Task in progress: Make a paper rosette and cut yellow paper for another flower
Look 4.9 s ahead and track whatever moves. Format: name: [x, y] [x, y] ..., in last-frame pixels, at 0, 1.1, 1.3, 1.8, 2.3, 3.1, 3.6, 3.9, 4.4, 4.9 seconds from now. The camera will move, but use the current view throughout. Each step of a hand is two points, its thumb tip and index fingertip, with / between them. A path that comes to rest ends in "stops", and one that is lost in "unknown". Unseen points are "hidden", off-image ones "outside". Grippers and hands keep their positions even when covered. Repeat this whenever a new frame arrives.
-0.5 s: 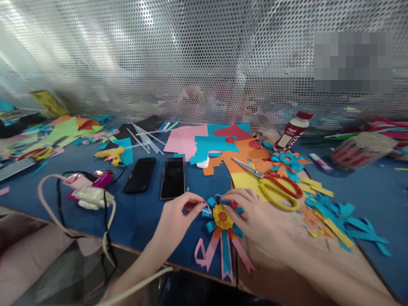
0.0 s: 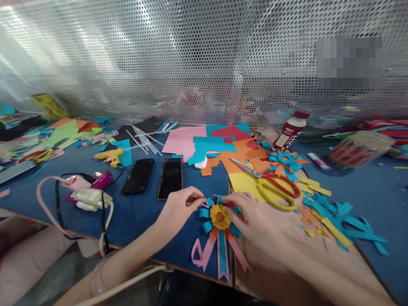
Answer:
yellow hot glue gun: [111, 156] [111, 156] [111, 156] [111, 156] [103, 155] [231, 175] [257, 190] [247, 192] [236, 207] [238, 207]
small pink paper loop: [206, 205] [210, 203] [210, 203] [204, 204] [204, 204] [203, 204] [203, 204] [200, 199] [195, 193] [195, 193]
left hand: [204, 199]/[205, 199] [208, 202]/[209, 202] [207, 201]/[208, 201] [164, 175]/[167, 174] [129, 147]/[125, 145] [235, 207]/[222, 200] [204, 204]/[203, 200] [200, 197]/[198, 197] [195, 188]/[195, 190] [195, 188]/[195, 189]
right hand: [231, 208]/[223, 204] [231, 211]/[223, 206] [231, 211]/[223, 206] [232, 209]/[224, 205] [229, 208]/[222, 204] [224, 178]/[209, 176] [243, 194]/[236, 195] [234, 199]/[241, 218] [230, 213]/[236, 227] [231, 214]/[248, 239]

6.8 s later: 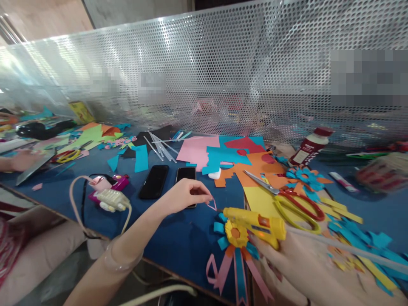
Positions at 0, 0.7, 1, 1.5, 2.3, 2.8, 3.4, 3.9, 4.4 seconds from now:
yellow hot glue gun: [258, 224] [255, 223] [250, 203] [145, 129] [138, 160] stops
paper rosette with yellow centre and pink tails: [237, 235] [237, 235] [237, 235] [237, 235] [229, 231] [229, 231] [233, 241] [234, 242] [235, 244]
small pink paper loop: [212, 204] [213, 204] [195, 216] outside [206, 233] [219, 211] [219, 209] [218, 208] [219, 211]
left hand: [213, 199]/[212, 200] [211, 198]/[212, 198] [192, 208]/[192, 208] outside [204, 225]/[204, 225] [221, 204]/[218, 206] [219, 203]/[217, 208] [217, 204]/[217, 208] [218, 208]/[218, 212]
right hand: [251, 234]/[263, 253] [251, 230]/[265, 249] [240, 215]/[248, 238] [126, 136]/[125, 139] [234, 224]/[231, 217] [232, 226]/[230, 218] [235, 226]/[233, 224] [238, 223]/[230, 221] [232, 222]/[230, 221]

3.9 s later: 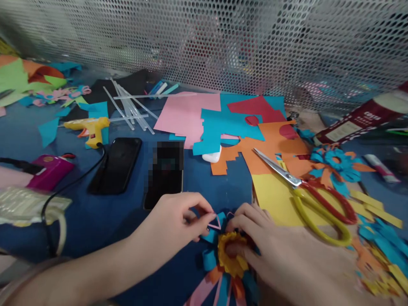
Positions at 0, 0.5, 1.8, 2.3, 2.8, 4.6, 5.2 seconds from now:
yellow hot glue gun: [90, 128] [90, 128] [90, 128] [90, 128] [90, 128] [78, 91] [353, 271]
paper rosette with yellow centre and pink tails: [233, 253] [234, 257] [231, 257] [229, 253] [227, 250] [236, 248] [237, 246]
left hand: [214, 216]/[213, 219] [215, 219]/[214, 223] [216, 222]/[217, 226] [218, 223]/[216, 225] [222, 223]/[217, 222] [59, 100]/[59, 110] outside
right hand: [244, 238]/[233, 239] [234, 236]/[232, 239] [236, 241]/[234, 236] [254, 260]/[234, 245] [248, 263]/[231, 245] outside/[246, 302] unknown

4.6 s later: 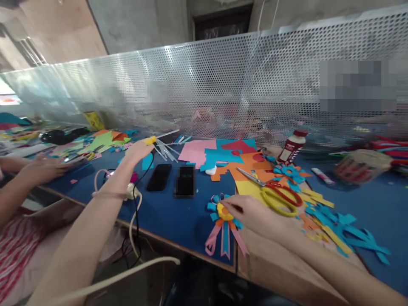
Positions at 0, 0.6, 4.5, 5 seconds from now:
yellow hot glue gun: [147, 143] [271, 206] hidden [208, 172]
small pink paper loop: [210, 246] [212, 239] [200, 224] [173, 203]
left hand: [159, 145]/[154, 148] [217, 246]/[216, 240] [198, 211]/[200, 212] [160, 194]/[161, 191]
right hand: [224, 201]/[222, 208] [250, 209]/[247, 204] unknown

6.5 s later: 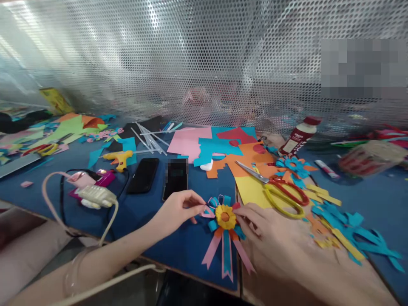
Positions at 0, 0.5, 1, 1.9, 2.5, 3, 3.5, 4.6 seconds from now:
left hand: [206, 207]/[205, 207] [209, 205]/[206, 206] [211, 206]/[209, 208] [214, 209]/[212, 212] [214, 211]/[210, 214] [214, 211]/[213, 212] [215, 210]/[214, 212] [214, 217]/[212, 213]
right hand: [242, 217]/[235, 217] [221, 224]/[227, 224] [226, 222]/[226, 224] [224, 220]/[225, 226] [224, 219]/[226, 227] [222, 219]/[226, 227] [222, 221]/[226, 228] [227, 225]/[222, 216]

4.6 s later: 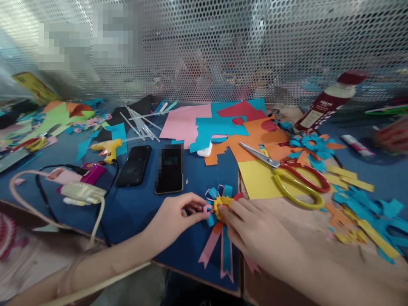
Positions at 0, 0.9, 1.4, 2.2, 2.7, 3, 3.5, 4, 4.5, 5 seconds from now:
left hand: [210, 214]/[208, 207] [210, 211]/[208, 205] [203, 205]/[203, 201] [199, 185]/[205, 182] [188, 257]/[198, 237] [186, 253]/[195, 237] [183, 254]/[195, 242] [184, 257]/[196, 239] [164, 231]/[168, 200] [134, 280]/[151, 266]
right hand: [227, 221]/[221, 210] [228, 223]/[221, 210] [226, 223]/[217, 209] [238, 205]/[236, 192] [239, 202]/[235, 195] [239, 203]/[236, 196] [240, 204]/[236, 196] [240, 204]/[235, 195] [209, 211]/[194, 199] [175, 255]/[156, 231]

